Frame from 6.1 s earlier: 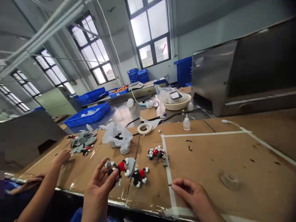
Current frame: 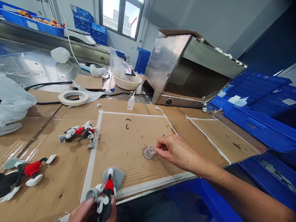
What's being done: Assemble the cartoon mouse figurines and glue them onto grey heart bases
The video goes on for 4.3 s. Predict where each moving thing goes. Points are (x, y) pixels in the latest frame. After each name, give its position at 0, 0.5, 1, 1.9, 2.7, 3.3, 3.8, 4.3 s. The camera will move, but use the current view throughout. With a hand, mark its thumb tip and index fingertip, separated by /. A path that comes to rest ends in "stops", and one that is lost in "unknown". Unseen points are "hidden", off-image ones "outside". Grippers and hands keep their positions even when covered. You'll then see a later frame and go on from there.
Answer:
small black tail piece: (154, 150) (133, 181) (110, 188) hidden hidden hidden hidden hidden
right hand: (158, 148)/(160, 155) (134, 179)/(137, 185) (111, 188)/(110, 195) (115, 189)/(111, 199) (114, 190)/(110, 200) (114, 185)/(110, 196) (115, 185)/(112, 198) (116, 183)/(111, 196)

